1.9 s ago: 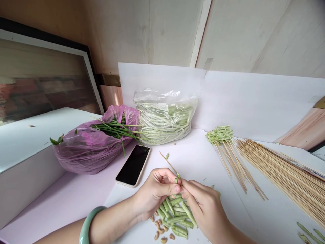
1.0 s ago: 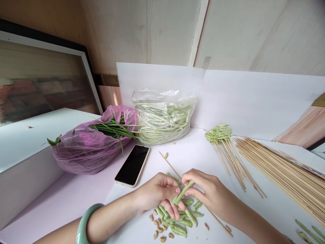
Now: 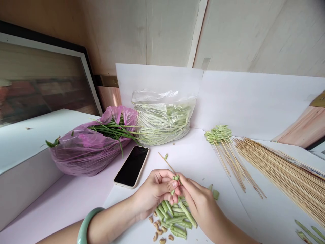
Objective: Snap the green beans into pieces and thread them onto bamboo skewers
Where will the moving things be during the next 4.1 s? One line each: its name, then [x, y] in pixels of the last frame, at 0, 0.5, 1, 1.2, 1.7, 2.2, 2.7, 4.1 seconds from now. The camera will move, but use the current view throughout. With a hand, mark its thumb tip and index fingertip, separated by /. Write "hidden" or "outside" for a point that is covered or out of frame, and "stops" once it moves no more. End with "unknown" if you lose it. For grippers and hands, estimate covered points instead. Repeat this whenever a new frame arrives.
short green bean: [176, 182] [175, 178] [187, 172] [186, 173] [181, 185] [193, 187] hidden hidden
left hand: [181, 181]/[179, 186] [181, 180]/[180, 186] [173, 168]/[174, 174] [176, 170]/[179, 179] [185, 182]/[180, 189] [177, 195]/[186, 193] [167, 171]/[173, 169] [185, 202]/[179, 188]
right hand: [186, 185]/[173, 177] [178, 181]/[176, 193] [184, 176]/[178, 174] [188, 180]/[190, 176] [188, 187]/[185, 190] [197, 179]/[195, 183] [197, 171]/[196, 172] [191, 143]/[188, 140]

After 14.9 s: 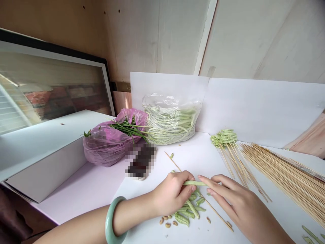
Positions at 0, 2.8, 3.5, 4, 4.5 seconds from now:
long green bean: [196, 183] [198, 208] [205, 206] [211, 210] [217, 214]
handful of green bean pieces: hidden [195, 194] [195, 201] [197, 210] [199, 221]
left hand: [195, 187]/[196, 190] [199, 193]/[198, 202] [206, 207]/[201, 212] outside/[187, 243] [207, 221]/[197, 233]
right hand: [212, 190]/[199, 181] [209, 206]/[206, 215] [209, 204]/[209, 213] unknown

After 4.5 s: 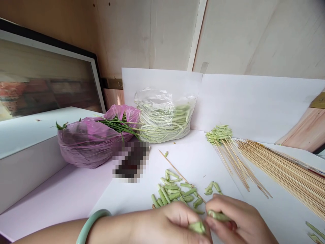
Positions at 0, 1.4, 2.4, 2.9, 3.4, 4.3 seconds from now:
long green bean: [218, 216] [198, 221] outside [215, 214] [213, 194] [203, 208]
handful of green bean pieces: [197, 227] [189, 207] [196, 226] [190, 208] [186, 196] [188, 205]
left hand: [207, 227]/[195, 243] [190, 181]/[205, 226] [222, 238]/outside unknown
right hand: [208, 207]/[218, 224] [203, 205]/[202, 223] [209, 229]/outside unknown

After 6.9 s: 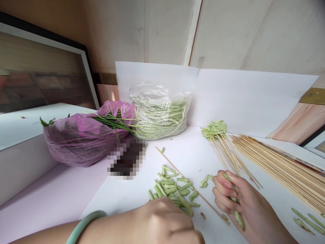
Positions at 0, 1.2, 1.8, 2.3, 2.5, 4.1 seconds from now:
long green bean: [234, 200] [214, 187] [209, 191] [207, 192] [201, 201] [204, 241]
handful of green bean pieces: hidden [181, 184] [182, 188] [184, 191] [185, 192] [188, 229]
left hand: outside [173, 165]/[197, 183] [180, 168]/[201, 190] [206, 206]/[201, 206] [205, 204]/[202, 206] outside
right hand: [220, 172]/[231, 196] [210, 180]/[197, 179] [204, 191]/[202, 183] [203, 196]/[199, 191] [203, 196]/[199, 200] [205, 217]/[210, 238]

